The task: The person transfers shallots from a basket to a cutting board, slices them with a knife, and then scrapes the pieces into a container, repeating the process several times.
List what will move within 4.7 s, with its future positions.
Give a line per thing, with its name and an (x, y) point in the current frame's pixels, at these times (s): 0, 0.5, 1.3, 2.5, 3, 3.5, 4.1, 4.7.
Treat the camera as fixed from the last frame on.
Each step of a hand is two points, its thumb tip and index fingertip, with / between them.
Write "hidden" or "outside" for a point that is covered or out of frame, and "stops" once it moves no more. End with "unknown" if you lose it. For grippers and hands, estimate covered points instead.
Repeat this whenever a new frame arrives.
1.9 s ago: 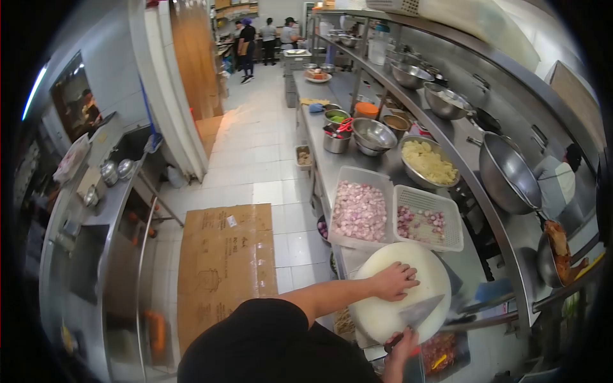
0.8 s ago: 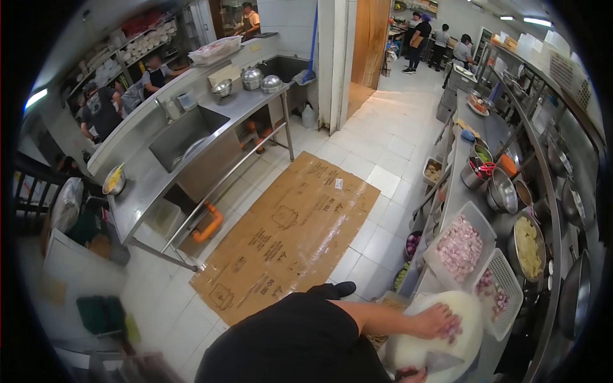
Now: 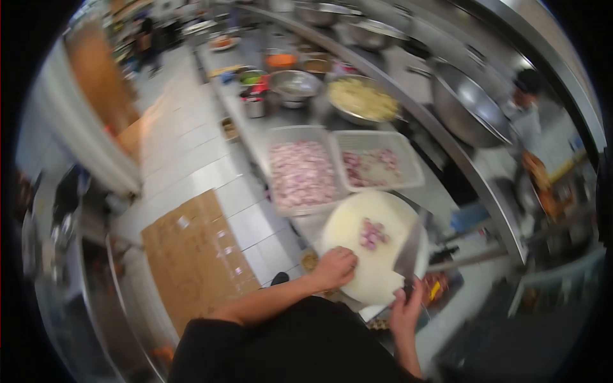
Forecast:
kitchen knife with black handle: (409, 259) (395, 268) (365, 268) (374, 273) (368, 274) (364, 274) (366, 272) (371, 275)
right hand: (399, 292)/(414, 277) (390, 297)/(401, 288) (373, 295)/(382, 294) (383, 300)/(390, 299) (380, 299)/(387, 297) (376, 296)/(387, 292) (378, 296)/(385, 294) (382, 295)/(389, 293)

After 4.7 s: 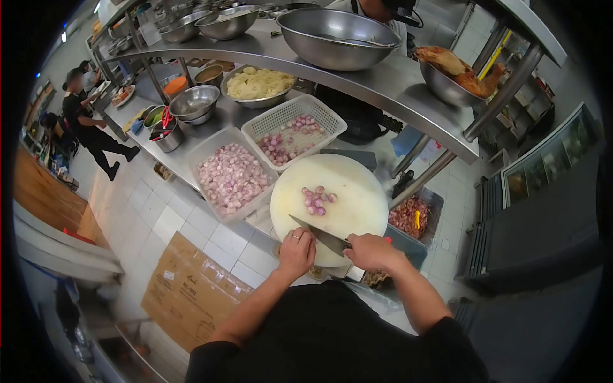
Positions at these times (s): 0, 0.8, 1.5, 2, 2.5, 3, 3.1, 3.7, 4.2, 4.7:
kitchen knife with black handle: (328, 239) (330, 241) (328, 243) (325, 242) (322, 240) (327, 244) (321, 256) (334, 241) (328, 243) (337, 232)
left hand: (313, 242)/(313, 238) (312, 242)/(315, 241) (312, 243)/(313, 239) (311, 243)/(312, 239) (310, 243)/(311, 240) (310, 214)/(308, 208) (315, 209)/(312, 204) (310, 241)/(310, 238) (308, 241)/(309, 239) (316, 234)/(310, 232)
right hand: (347, 253)/(356, 248) (348, 256)/(355, 251) (346, 258)/(353, 254) (344, 258)/(352, 253) (343, 259)/(351, 255) (346, 261)/(353, 256) (339, 267)/(346, 262) (356, 258)/(359, 253) (353, 261)/(354, 255) (359, 256)/(360, 249)

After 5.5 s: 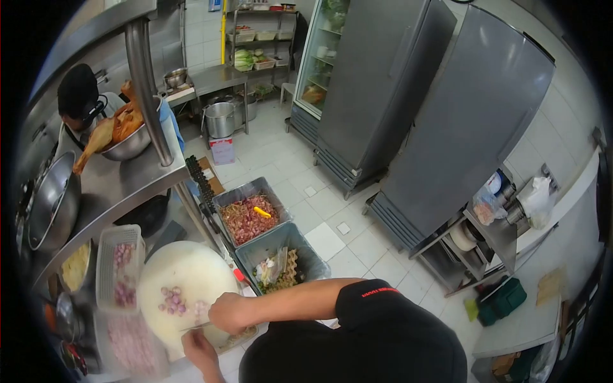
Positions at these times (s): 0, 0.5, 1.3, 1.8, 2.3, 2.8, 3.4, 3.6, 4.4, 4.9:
left hand: (198, 335)/(198, 334) (199, 336)/(198, 333) (199, 332)/(198, 332) (200, 335)/(198, 332) (198, 337)/(197, 335) (198, 338)/(197, 336) (200, 338)/(196, 336) (202, 341)/(199, 337) (201, 337)/(201, 335) (175, 317)/(170, 315)
right hand: (237, 324)/(232, 320) (235, 327)/(230, 323) (232, 325)/(224, 318) (226, 326)/(224, 317) (218, 329)/(220, 317) (219, 329)/(221, 317) (218, 329)/(221, 317) (218, 329)/(221, 317) (223, 325)/(225, 313) (222, 325)/(227, 313)

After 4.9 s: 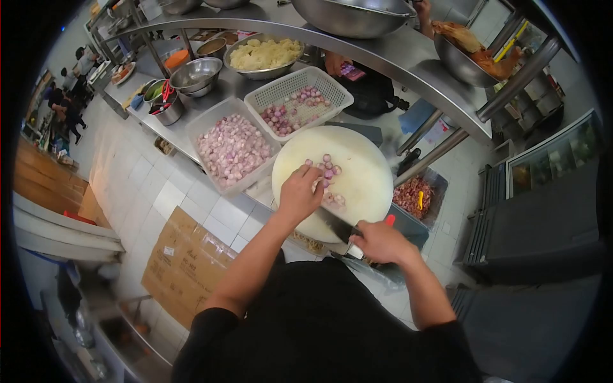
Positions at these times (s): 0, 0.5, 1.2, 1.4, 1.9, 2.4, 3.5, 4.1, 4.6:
kitchen knife with black handle: (334, 223) (335, 225) (345, 213) (332, 211) (326, 214) (332, 214) (330, 216) (329, 214) (335, 210)
peeled purple shallot: (323, 183) (321, 193) (319, 206) (312, 203) (313, 203) hidden (317, 208) stops
left hand: (321, 185)/(320, 179) (330, 192)/(329, 182) (320, 209)/(319, 206) (313, 211)/(313, 208) (312, 212)/(312, 208) (317, 211)/(316, 208) (316, 217)/(318, 216) (317, 217)/(317, 215) (319, 213)/(317, 212)
right hand: (352, 238)/(361, 235) (353, 236)/(364, 238) (363, 228)/(373, 226) (354, 227)/(364, 221) (348, 229)/(358, 222) (350, 227)/(361, 222) (350, 233)/(360, 226) (350, 230)/(360, 224) (352, 228)/(363, 223)

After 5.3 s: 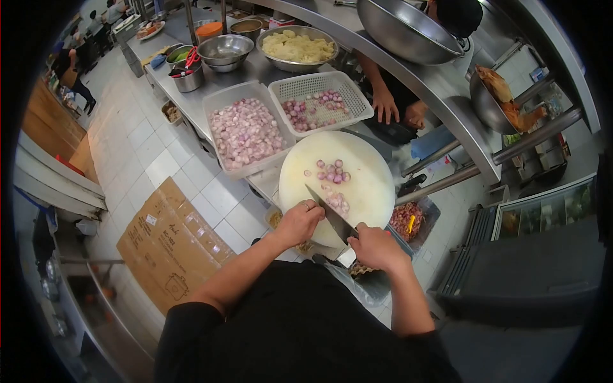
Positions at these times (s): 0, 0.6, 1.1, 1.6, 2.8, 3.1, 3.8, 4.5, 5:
kitchen knife with black handle: (336, 220) (330, 222) (330, 221) (328, 234) (333, 216) (339, 217) (334, 215) (330, 214) (329, 213)
peeled purple shallot: hidden hidden hidden (325, 170) (316, 208) stops
left hand: (319, 218)/(321, 216) (315, 218)/(320, 215) (313, 218)/(319, 214) (321, 179)/(321, 171) (313, 213)/(316, 210) (318, 211)/(321, 207) (316, 211)/(319, 209) stops
right hand: (349, 239)/(359, 238) (344, 240)/(356, 240) (341, 240)/(353, 242) (341, 249)/(351, 247) (349, 239)/(356, 234) (353, 234)/(360, 232) (351, 237)/(359, 232) (345, 235)/(353, 231) (343, 234)/(352, 231)

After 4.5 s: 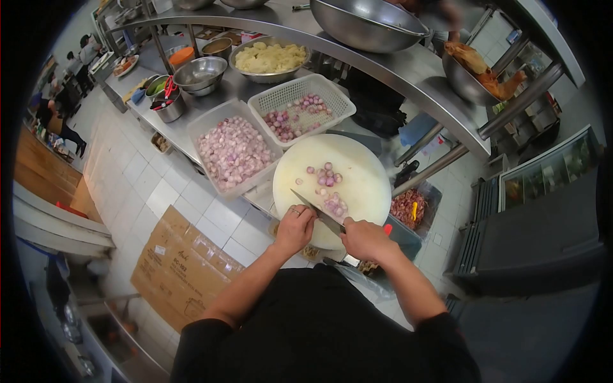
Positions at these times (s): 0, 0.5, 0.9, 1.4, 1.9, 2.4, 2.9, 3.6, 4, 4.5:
peeled purple shallot: (310, 169) (310, 169) (310, 169) (311, 166) (308, 213) (310, 212) (313, 211) (310, 213) (311, 214) (315, 218)
left hand: (312, 218)/(313, 216) (311, 219)/(313, 217) (310, 218)/(311, 216) (310, 169)/(311, 166) (307, 217)/(307, 214) (312, 214)/(313, 211) (312, 217)/(312, 214) stops

